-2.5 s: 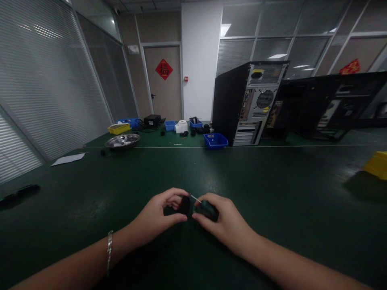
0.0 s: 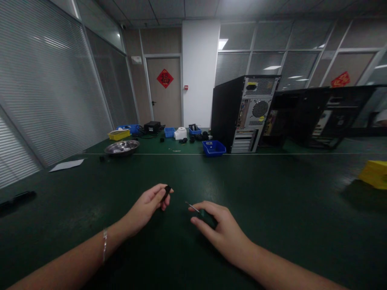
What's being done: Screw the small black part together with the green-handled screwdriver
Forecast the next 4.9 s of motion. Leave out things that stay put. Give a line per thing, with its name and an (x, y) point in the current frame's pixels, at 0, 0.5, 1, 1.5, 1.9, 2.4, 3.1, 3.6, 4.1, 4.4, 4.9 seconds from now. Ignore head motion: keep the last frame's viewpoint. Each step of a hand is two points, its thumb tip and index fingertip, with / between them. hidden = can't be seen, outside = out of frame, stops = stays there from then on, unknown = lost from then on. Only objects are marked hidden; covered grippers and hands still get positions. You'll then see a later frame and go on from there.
small black part with green circuit board: (167, 192) (177, 204) (176, 207) (175, 208) (176, 207) (177, 208) (176, 209) (176, 210) (176, 209) (177, 210) (174, 206)
left hand: (168, 189)/(172, 192) (177, 204)/(185, 210) (177, 211)/(183, 208) (178, 212)/(185, 207) (179, 210)/(185, 205) (180, 212)/(187, 206) (180, 212)/(187, 206) (179, 213)/(187, 208) (181, 213)/(188, 207) (181, 214)/(187, 210) (178, 215)/(182, 200)
right hand: (192, 220)/(188, 215) (193, 217)/(183, 207) (191, 222)/(181, 212) (192, 222)/(182, 215) (192, 221)/(185, 218) stops

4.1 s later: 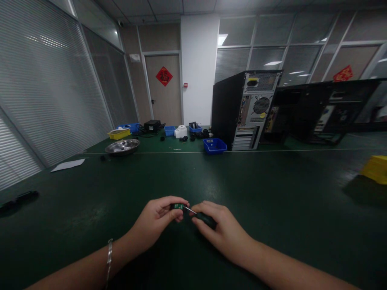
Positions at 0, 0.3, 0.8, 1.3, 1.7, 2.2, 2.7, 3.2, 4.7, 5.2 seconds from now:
green-handled screwdriver: (200, 216) (200, 216) (200, 215) (201, 215) (201, 216) (200, 216) (200, 217) (205, 207) (201, 229) (204, 210)
small black part with green circuit board: (178, 207) (180, 208) (177, 204) (181, 201) (179, 207) (179, 208) (179, 209) (186, 226) (175, 194) (182, 207)
left hand: (183, 212)/(190, 205) (184, 213)/(190, 208) (181, 214)/(184, 198) (180, 206)/(187, 199) (181, 210)/(189, 206) (179, 210)/(188, 208) (182, 211)/(189, 210) (188, 230)/(189, 223) (177, 199)/(180, 185) (183, 215)/(189, 198)
right hand: (195, 221)/(187, 218) (194, 222)/(186, 219) (195, 220)/(188, 218) (196, 220)/(188, 217) (195, 220)/(188, 217) (196, 221)/(187, 219) (196, 222)/(187, 219) (199, 211)/(191, 207) (203, 254)/(199, 243) (197, 217)/(195, 221)

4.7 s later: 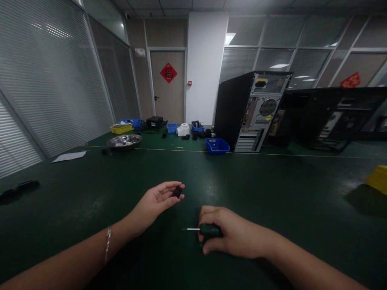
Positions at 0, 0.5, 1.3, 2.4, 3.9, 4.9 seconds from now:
green-handled screwdriver: (203, 230) (206, 210) (206, 218) (210, 213) (204, 213) (205, 213)
small black part with green circuit board: (178, 192) (184, 206) (190, 220) (179, 193) (182, 204) (181, 203)
left hand: (179, 197)/(182, 184) (185, 214)/(191, 197) (192, 236)/(200, 216) (179, 198)/(183, 186) (181, 199)/(188, 201) (182, 206)/(190, 200)
right hand: (205, 255)/(200, 243) (199, 217)/(197, 220) (198, 223)/(193, 224) (206, 216)/(190, 206) (199, 218)/(188, 205) (199, 217)/(187, 202)

